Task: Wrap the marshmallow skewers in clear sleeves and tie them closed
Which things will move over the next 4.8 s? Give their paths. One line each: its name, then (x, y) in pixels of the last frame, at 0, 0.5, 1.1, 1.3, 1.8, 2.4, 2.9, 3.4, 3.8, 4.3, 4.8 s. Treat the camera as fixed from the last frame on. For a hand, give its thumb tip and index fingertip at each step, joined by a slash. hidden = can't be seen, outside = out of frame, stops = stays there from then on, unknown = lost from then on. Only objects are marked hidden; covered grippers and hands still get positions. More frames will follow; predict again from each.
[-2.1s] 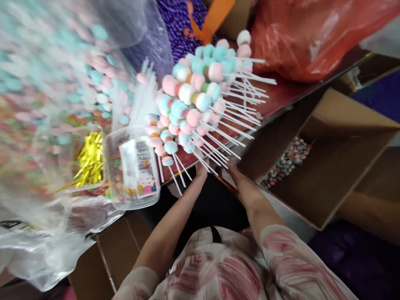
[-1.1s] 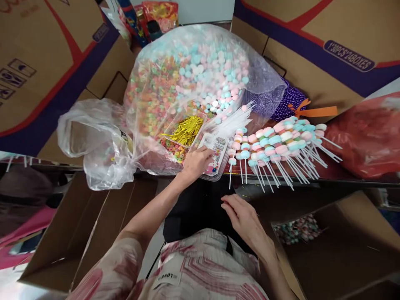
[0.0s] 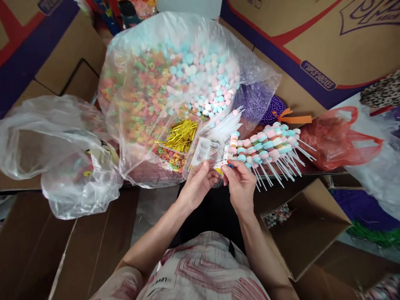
clear printed candy sleeve: (212, 167) (218, 170) (223, 170) (222, 171) (221, 174) (221, 175) (220, 174) (217, 176) (215, 178) (215, 174) (216, 172)
left hand: (210, 161)/(215, 162) (220, 164)/(212, 168) (223, 164)/(216, 167) (222, 164)/(214, 170) (220, 167)/(211, 170) (227, 172)/(218, 173) (220, 173)/(215, 175) (216, 173)/(212, 174) (212, 174)/(209, 175) (213, 168)/(206, 172) (206, 164)/(203, 168)
right hand: (222, 166)/(222, 167) (226, 174)/(225, 170) (234, 172)/(231, 175) (236, 174)/(232, 175) (233, 174)/(230, 177) (234, 173)/(233, 182) (224, 175)/(228, 185) (230, 171)/(228, 186) (226, 175)/(225, 179) (224, 179)/(226, 175) (235, 170)/(232, 181)

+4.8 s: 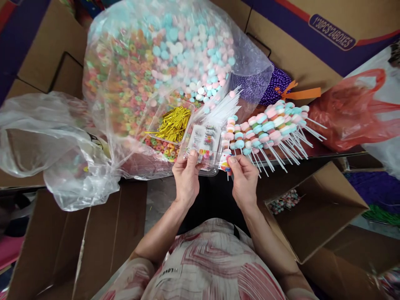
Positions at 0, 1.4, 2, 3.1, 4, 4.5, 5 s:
clear printed candy sleeve: (208, 158) (204, 136) (207, 146) (206, 141) (202, 137) (205, 138) (205, 138)
pastel marshmallow skewer with pink base: hidden (250, 146) (232, 159) (217, 156) (211, 151) (208, 143) (207, 142)
left hand: (195, 150)/(195, 155) (189, 128)/(192, 139) (199, 134)/(198, 140) (212, 135)/(214, 144) (204, 131)/(211, 141) (214, 135)/(217, 148) (211, 135)/(216, 144)
right hand: (228, 155)/(228, 167) (264, 164)/(260, 161) (259, 169)/(252, 169) (226, 171)/(225, 178) (223, 172)/(217, 172) (219, 167)/(210, 163) (217, 167)/(208, 162)

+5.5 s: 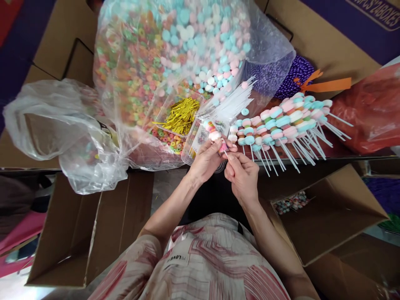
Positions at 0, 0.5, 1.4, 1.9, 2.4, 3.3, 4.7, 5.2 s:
clear printed candy sleeve: (213, 133) (215, 129) (154, 126) (155, 122) (195, 123) (215, 128) (225, 149) (334, 191)
pastel marshmallow skewer with pink base: (214, 136) (216, 131) (156, 129) (156, 125) (195, 126) (214, 130) (223, 150) (330, 193)
gold twist tie: hidden hidden hidden (179, 102) (191, 145) (212, 150) (222, 157) (306, 201)
left hand: (225, 136)/(225, 138) (227, 139)/(232, 141) (165, 138)/(170, 143) (162, 132)/(163, 145) (193, 139)/(188, 140) (213, 141)/(211, 150) unknown
right hand: (228, 150)/(225, 160) (224, 160)/(225, 171) (189, 122)/(186, 125) (185, 113)/(183, 118) (195, 146)/(198, 147) (211, 149)/(218, 152) (230, 153)/(219, 158) (302, 203)/(294, 204)

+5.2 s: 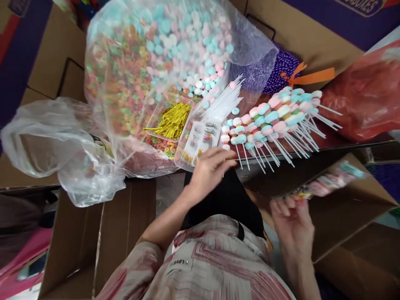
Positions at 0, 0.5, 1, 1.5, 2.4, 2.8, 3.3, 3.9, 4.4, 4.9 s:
clear printed candy sleeve: (202, 142) (202, 142) (203, 130) (205, 149) (201, 165) (200, 170) (201, 159) (187, 145) (191, 145) (189, 149)
pastel marshmallow skewer with blue base: (239, 132) (239, 132) (239, 132) (239, 132) (239, 132) (239, 132) (239, 132) (235, 156) (231, 159) (222, 165)
left hand: (233, 163)/(237, 159) (204, 142)/(207, 143) (207, 131)/(210, 130) (205, 151)/(205, 151) (202, 157)/(204, 164) (197, 160)/(197, 168) (191, 152)/(190, 160) (180, 133)/(179, 147) (186, 129)/(183, 142) (186, 135)/(185, 144)
right hand: (297, 198)/(291, 199) (211, 187)/(208, 174) (211, 160)/(208, 157) (215, 149)/(215, 155) (216, 159)/(219, 175) (218, 168)/(220, 182) (222, 165)/(225, 168) (237, 191)/(234, 192) (248, 187)/(243, 188) (250, 185)/(244, 187)

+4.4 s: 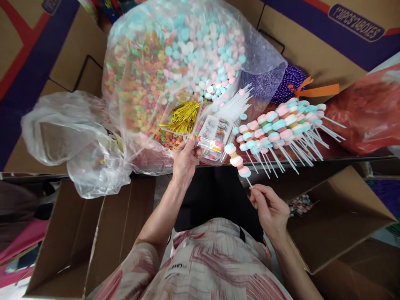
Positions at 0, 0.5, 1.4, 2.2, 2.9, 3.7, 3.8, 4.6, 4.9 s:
clear printed candy sleeve: (206, 145) (207, 149) (205, 153) (208, 149) (213, 148) (204, 143) (199, 142) (152, 144) (152, 139)
pastel marshmallow skewer with blue base: (238, 162) (229, 167) (219, 164) (215, 159) (215, 152) (205, 145) (199, 144) (148, 145) (150, 140)
left hand: (199, 130)/(194, 143) (200, 136)/(195, 144) (200, 131)/(196, 139) (206, 140)/(207, 148) (218, 149)/(222, 152) (218, 154)/(223, 161) (212, 155)/(217, 162) (157, 154)/(163, 160) (161, 149)/(166, 153)
right hand: (253, 190)/(248, 191) (255, 188)/(250, 190) (243, 182)/(239, 188) (229, 183)/(227, 191) (224, 172)/(221, 180) (217, 167)/(216, 173) (213, 164)/(212, 167) (169, 121)/(169, 127) (173, 115)/(172, 120)

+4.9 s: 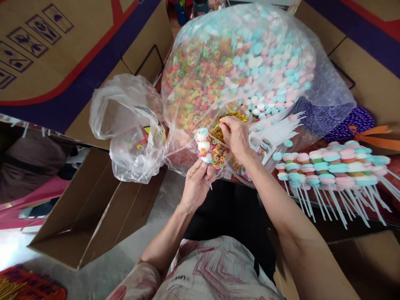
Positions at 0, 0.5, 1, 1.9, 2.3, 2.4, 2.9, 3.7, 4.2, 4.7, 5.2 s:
clear printed candy sleeve: (204, 147) (215, 141) (246, 155) (265, 166) (257, 161) (259, 161) (277, 175) (319, 240) (377, 288) hidden hidden
pastel marshmallow skewer with blue base: (204, 149) (215, 143) (245, 157) (263, 168) (256, 163) (257, 164) (277, 179) (315, 241) (378, 289) hidden hidden
gold twist tie: (218, 125) (240, 134) (237, 170) (253, 185) (254, 185) (255, 186) (275, 200) (298, 252) hidden hidden hidden
clear printed candy sleeve: hidden hidden hidden hidden hidden hidden hidden (251, 158) (251, 158) (261, 155) (261, 187)
left hand: (211, 161)/(210, 164) (220, 156)/(213, 162) (242, 173)/(232, 171) (258, 182)/(251, 184) (260, 182)/(246, 185) (262, 183)/(249, 185) (268, 185)/(275, 194) (308, 247)/(298, 249) (254, 164)/(255, 153) (260, 155)/(256, 158) (272, 186)/(260, 181)
right hand: (220, 124)/(217, 129) (238, 131)/(238, 124) (236, 169)/(240, 177) (251, 181)/(260, 191) (262, 187)/(255, 190) (262, 191)/(252, 191) (281, 197)/(276, 201) (296, 257)/(291, 248) (353, 270)/(347, 265) (268, 200)/(264, 196) (269, 188)/(264, 197)

